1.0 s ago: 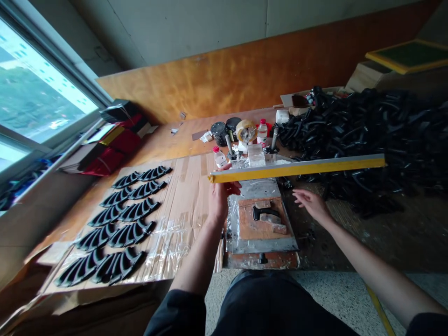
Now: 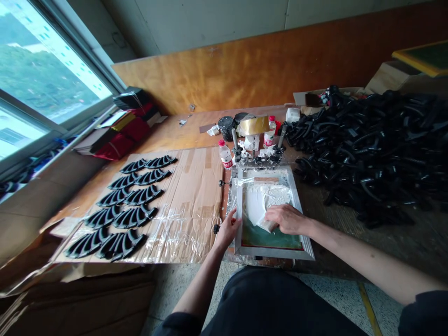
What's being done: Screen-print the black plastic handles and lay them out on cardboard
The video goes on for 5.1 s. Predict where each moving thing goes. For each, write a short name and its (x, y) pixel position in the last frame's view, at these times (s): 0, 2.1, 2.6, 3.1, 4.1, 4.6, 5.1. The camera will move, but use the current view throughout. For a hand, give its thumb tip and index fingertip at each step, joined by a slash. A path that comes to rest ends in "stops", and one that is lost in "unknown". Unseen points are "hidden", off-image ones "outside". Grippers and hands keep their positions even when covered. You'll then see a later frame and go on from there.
aluminium screen-printing frame with yellow edge: (270, 211) (289, 163) (289, 163) (289, 163) (289, 163) (289, 163) (277, 212)
small ink-covered squeegee: (267, 222) (258, 152) stops
black plastic handle: hidden hidden hidden hidden (287, 205) (258, 209) hidden
bunch of black plastic handles: hidden (375, 193) (389, 179) (378, 196) (348, 212) stops
right hand: (275, 219)/(268, 224) (415, 190)/(418, 191) (398, 174)/(399, 178) (367, 182)/(368, 177) (286, 204)/(285, 201) (255, 216)/(250, 203) (304, 182)/(300, 181)

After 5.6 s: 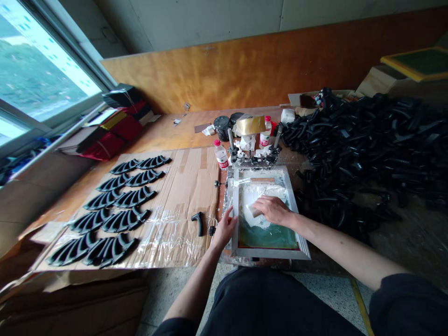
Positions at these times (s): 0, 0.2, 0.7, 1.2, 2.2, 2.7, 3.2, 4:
aluminium screen-printing frame with yellow edge: (267, 212) (267, 212) (269, 213) (291, 171) (285, 165) (293, 172) (272, 212) (266, 212)
small ink-covered squeegee: (255, 210) (265, 219) (254, 183) (256, 153) (256, 153) (256, 153) (256, 153) (259, 212)
black plastic handle: hidden hidden hidden (260, 209) hidden hidden (200, 225) (200, 225)
black plastic handle: hidden hidden hidden hidden (268, 207) (254, 211) hidden hidden
left hand: (236, 217)/(232, 208) (236, 217)/(233, 208) (235, 214)/(231, 203) (222, 178)/(232, 178) unknown
right hand: (263, 209)/(258, 212) (268, 216)/(262, 221) (253, 191)/(248, 177) (266, 208)/(271, 207) (274, 206)/(268, 204) (258, 213)/(253, 213) (289, 191)/(287, 187) (265, 214)/(259, 216)

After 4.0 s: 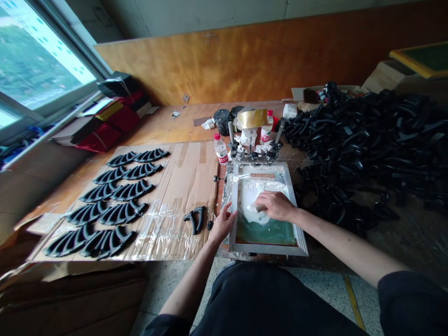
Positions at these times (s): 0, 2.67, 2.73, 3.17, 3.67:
small ink-covered squeegee: (259, 208) (255, 173) (255, 173) (254, 189) (255, 214)
left hand: (236, 212)/(232, 204) (223, 198)/(231, 193) (229, 207)/(232, 200) (235, 214)/(231, 205) (235, 214)/(231, 206)

